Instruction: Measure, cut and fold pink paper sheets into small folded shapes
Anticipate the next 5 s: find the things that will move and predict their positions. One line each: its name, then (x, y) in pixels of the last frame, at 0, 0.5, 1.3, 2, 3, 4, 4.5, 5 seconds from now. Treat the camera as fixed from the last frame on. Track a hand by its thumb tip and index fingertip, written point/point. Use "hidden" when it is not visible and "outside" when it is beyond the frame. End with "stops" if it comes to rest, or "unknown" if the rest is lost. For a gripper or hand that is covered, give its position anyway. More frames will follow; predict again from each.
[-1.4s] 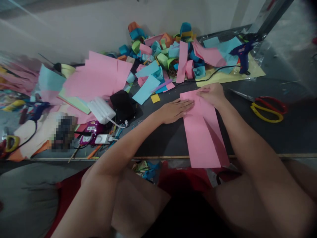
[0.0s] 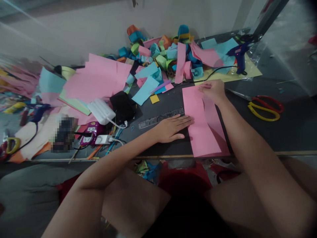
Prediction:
folded pink paper sheet: (205, 122) (205, 119) (205, 121) (202, 120) (200, 114) (199, 117) stops
left hand: (185, 139)/(194, 121) (184, 139)/(194, 124) (184, 169)/(197, 150) (191, 149)/(194, 142) (200, 144)/(206, 124) (207, 141)/(198, 110) (207, 142)/(198, 110) (205, 145)/(193, 113)
right hand: (197, 89)/(198, 87) (199, 86)/(199, 84) (198, 87)/(198, 85) (198, 86)/(200, 84) (197, 85)/(198, 80) (190, 93)/(188, 84) (190, 93)/(188, 84) (184, 98)/(185, 81)

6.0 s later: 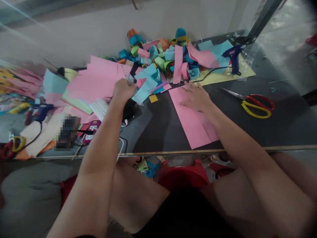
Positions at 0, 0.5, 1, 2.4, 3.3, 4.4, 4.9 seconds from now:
folded pink paper sheet: (194, 117) (193, 117) (192, 117) (186, 111) (188, 107) (200, 107) (202, 96)
left hand: (139, 84)/(131, 85) (179, 108)/(174, 96) (182, 144)/(188, 131) unknown
right hand: (178, 102)/(180, 87) (181, 100)/(178, 89) (181, 101)/(178, 90) (183, 88)/(188, 83) (190, 78)/(192, 77) (217, 67)/(219, 69) (229, 67)/(228, 70)

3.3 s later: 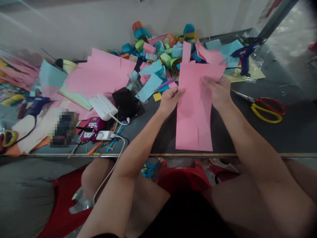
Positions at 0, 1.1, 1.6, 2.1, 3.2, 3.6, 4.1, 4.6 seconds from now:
folded pink paper sheet: (195, 107) (207, 108) (211, 96) (198, 83) (194, 88) (188, 86) (196, 84) (188, 98)
left hand: (186, 86)/(180, 97) (191, 115)/(191, 114) (178, 111)/(175, 113) (164, 81)/(160, 81) (168, 80)/(167, 84) (173, 91)/(169, 95) (189, 95)/(185, 84) (182, 92)/(176, 94)
right hand: (201, 77)/(201, 76) (227, 67)/(229, 69) (240, 67)/(239, 71) (238, 60)/(235, 65) (219, 72)/(241, 43) (201, 82)/(207, 64) (207, 75)/(204, 77) (200, 77)/(197, 88)

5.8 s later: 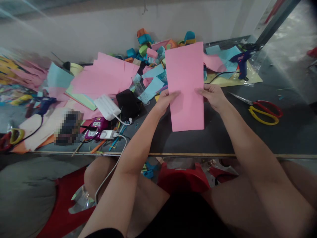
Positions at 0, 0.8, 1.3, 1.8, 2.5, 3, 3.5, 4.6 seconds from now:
folded pink paper sheet: (186, 88) (171, 99) (187, 90) (190, 88) (192, 91) (192, 93) (194, 92) (196, 92)
left hand: (181, 91)/(179, 92) (181, 89)/(188, 96) (174, 87)/(179, 95) (180, 87)/(174, 88) (180, 87)/(177, 92) (181, 89)/(180, 91) (173, 83)/(178, 92) (181, 89)/(178, 85)
right hand: (194, 90)/(195, 89) (192, 87)/(186, 88) (194, 86)/(197, 86) unknown

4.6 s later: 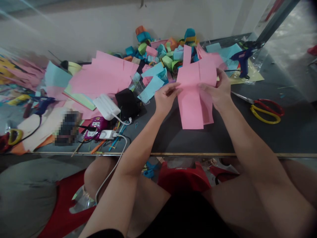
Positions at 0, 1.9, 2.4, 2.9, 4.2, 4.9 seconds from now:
folded pink paper sheet: (197, 91) (190, 105) (192, 107) (192, 108) (186, 96) (193, 104)
left hand: (181, 88)/(179, 84) (180, 86)/(179, 90) (184, 88)/(181, 91) (184, 88)/(181, 94) (183, 78)/(179, 84) (179, 82)/(177, 83)
right hand: (196, 83)/(207, 67) (218, 214)/(206, 212) (211, 230)/(196, 217) (212, 234)/(199, 208) (191, 87)/(194, 85) (189, 87)/(197, 86)

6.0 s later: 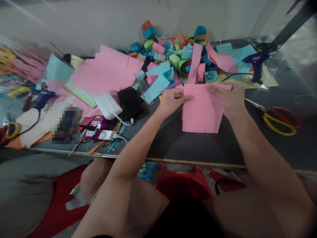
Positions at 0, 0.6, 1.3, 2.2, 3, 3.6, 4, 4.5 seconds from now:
folded pink paper sheet: (204, 108) (204, 109) (204, 102) (200, 108) (195, 110) (193, 109) (192, 109) (190, 108)
left hand: (195, 96)/(188, 97) (194, 94)/(189, 99) (195, 102)/(192, 101) (178, 99)/(186, 101) (177, 104)/(182, 101) (178, 103)/(180, 104) (178, 104)/(180, 102) (176, 102)/(179, 100)
right hand: (204, 85)/(212, 89) (204, 93)/(211, 84) (208, 88)/(211, 83) (209, 104)/(201, 105) (199, 109)/(193, 98) (199, 100)/(186, 98) (187, 115)/(181, 104) (179, 121)/(179, 102)

